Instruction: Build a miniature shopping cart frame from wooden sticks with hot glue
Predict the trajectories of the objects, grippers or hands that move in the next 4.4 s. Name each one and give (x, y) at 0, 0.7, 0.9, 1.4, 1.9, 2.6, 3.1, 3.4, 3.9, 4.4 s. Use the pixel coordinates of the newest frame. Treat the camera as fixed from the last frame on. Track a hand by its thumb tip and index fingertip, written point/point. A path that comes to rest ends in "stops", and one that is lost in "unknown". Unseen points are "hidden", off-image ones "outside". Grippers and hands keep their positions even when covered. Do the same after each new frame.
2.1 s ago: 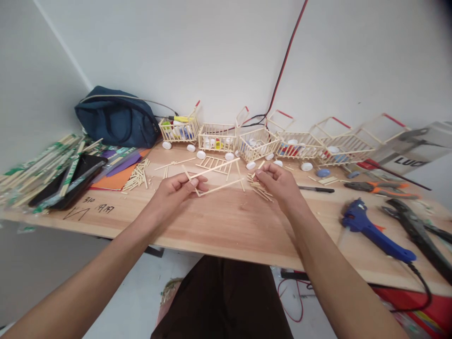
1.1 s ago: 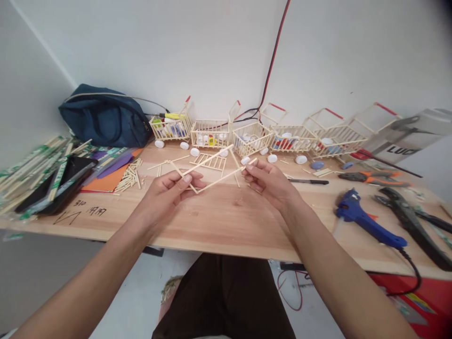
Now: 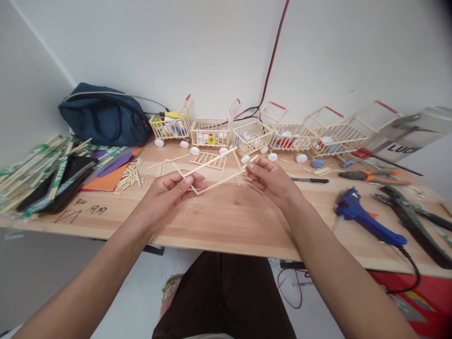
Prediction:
rectangular wooden stick frame: (213, 171) (210, 176) (210, 175) (210, 177) (210, 177) (212, 189) (214, 191) (213, 191) (213, 190) (210, 189)
short wooden stick: (251, 161) (244, 165) (244, 164) (242, 166) (243, 166) (240, 172) (238, 180) (238, 179) (238, 177) (240, 175)
left hand: (197, 179)/(200, 183) (197, 182)/(199, 188) (199, 182)/(201, 186) (199, 181)/(200, 187) (198, 182)/(201, 188) (195, 193)/(199, 199) (195, 194)/(200, 200) (195, 195)/(198, 202) (193, 196)/(198, 201) (191, 193)/(196, 199)
right hand: (246, 165)/(253, 170) (243, 168)/(248, 173) (241, 169)/(245, 175) (241, 170)/(244, 176) (242, 170)/(245, 175) (237, 176)/(243, 182) (236, 184)/(242, 189) (235, 185)/(241, 189) (237, 179)/(241, 187) (238, 176)/(245, 184)

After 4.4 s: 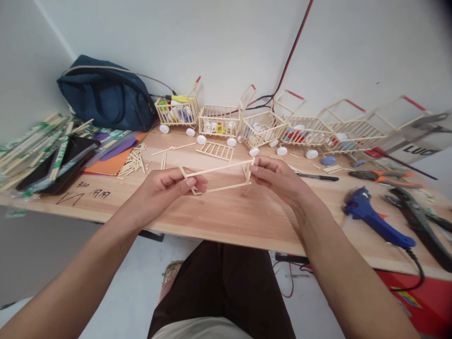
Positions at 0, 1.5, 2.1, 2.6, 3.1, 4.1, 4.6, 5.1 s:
rectangular wooden stick frame: (220, 178) (218, 172) (217, 165) (217, 165) (221, 165) (220, 168) (220, 169) (218, 171)
short wooden stick: (251, 166) (254, 161) (258, 156) (255, 157) (254, 159) (252, 158) (254, 157) (256, 156)
left hand: (202, 181)/(204, 188) (200, 175)/(201, 182) (201, 172)/(202, 177) (201, 172)/(202, 176) (204, 175)/(206, 180) (204, 178)/(207, 180) (202, 179)/(204, 182) (202, 176)/(203, 181)
right hand: (250, 167)/(255, 175) (253, 162)/(259, 167) (255, 158)/(260, 164) (254, 157)/(257, 166) (253, 158)/(255, 166) (252, 159)/(254, 166) (255, 158)/(256, 164) (255, 157)/(258, 163)

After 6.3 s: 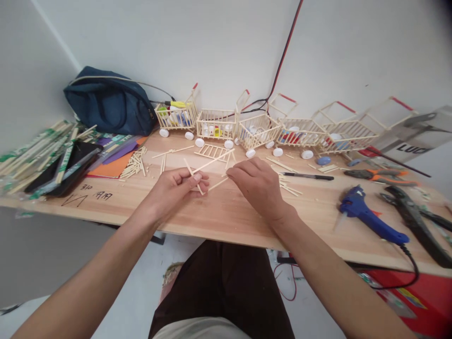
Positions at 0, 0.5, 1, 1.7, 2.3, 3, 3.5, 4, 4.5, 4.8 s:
short wooden stick: (230, 170) (253, 158) (258, 151) (252, 157) (241, 167) (234, 172) (226, 165) (224, 162) (227, 157) (226, 153)
blue hot glue gun: (362, 212) (362, 212) (362, 212) (362, 212) (362, 212) (362, 212) (362, 212) (360, 209) (404, 178) (315, 153)
left hand: (212, 175)/(206, 187) (209, 173)/(207, 179) (209, 168)/(208, 173) (208, 173)/(201, 183) (214, 162)/(214, 162) (234, 166)/(229, 167) (228, 161)/(222, 164) (224, 157)/(218, 158) stops
right hand: (234, 172)/(229, 177) (252, 159)/(253, 162) (258, 152)/(262, 158) (251, 156)/(254, 162) (240, 166)/(242, 173) (239, 166)/(239, 175) (320, 161)/(314, 165) (365, 217)/(372, 211) (371, 182)/(370, 189) (304, 160)/(297, 164)

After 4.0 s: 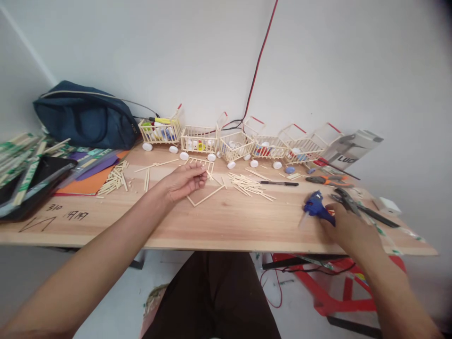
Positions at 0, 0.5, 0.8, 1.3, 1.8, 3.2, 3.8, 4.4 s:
short wooden stick: (209, 174) (212, 170) (211, 167) (209, 164) (209, 165) stops
blue hot glue gun: (319, 209) (338, 182) (277, 166) (250, 167) (245, 172) (243, 173) stops
right hand: (324, 216)/(328, 210) (322, 186)/(323, 193) (273, 172)/(269, 175) (250, 175)/(243, 181) (245, 180)/(241, 190) (241, 182)/(246, 197) (241, 183)/(249, 201) (241, 184)/(249, 202)

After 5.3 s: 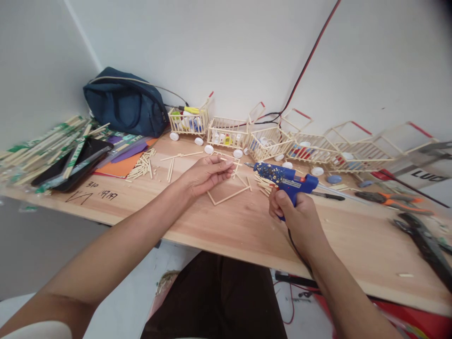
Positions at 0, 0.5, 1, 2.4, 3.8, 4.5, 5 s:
left hand: (234, 163)/(230, 165) (234, 163)/(229, 165) (234, 163)/(230, 165) (235, 163)/(233, 160) (239, 164)/(226, 168) (244, 177)/(231, 171) (245, 177)/(235, 174)
right hand: (274, 188)/(281, 210) (272, 189)/(280, 210) (273, 191)/(281, 212) (278, 189)/(271, 199) stops

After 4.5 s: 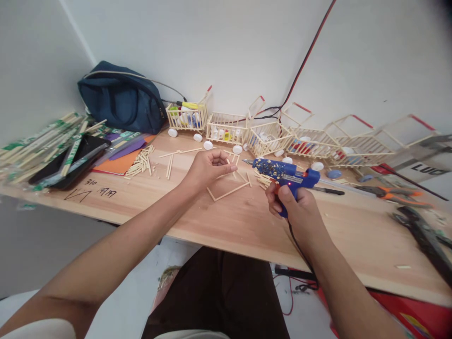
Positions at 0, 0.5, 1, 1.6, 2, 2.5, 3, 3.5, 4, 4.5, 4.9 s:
right hand: (279, 185)/(271, 194) (279, 185)/(270, 194) (277, 187)/(270, 198) (272, 186)/(274, 206) (271, 187)/(278, 210) (271, 188)/(278, 210) (270, 189)/(279, 212) (270, 189)/(280, 211) (270, 189)/(278, 210) (270, 188)/(278, 209) (278, 188)/(273, 201)

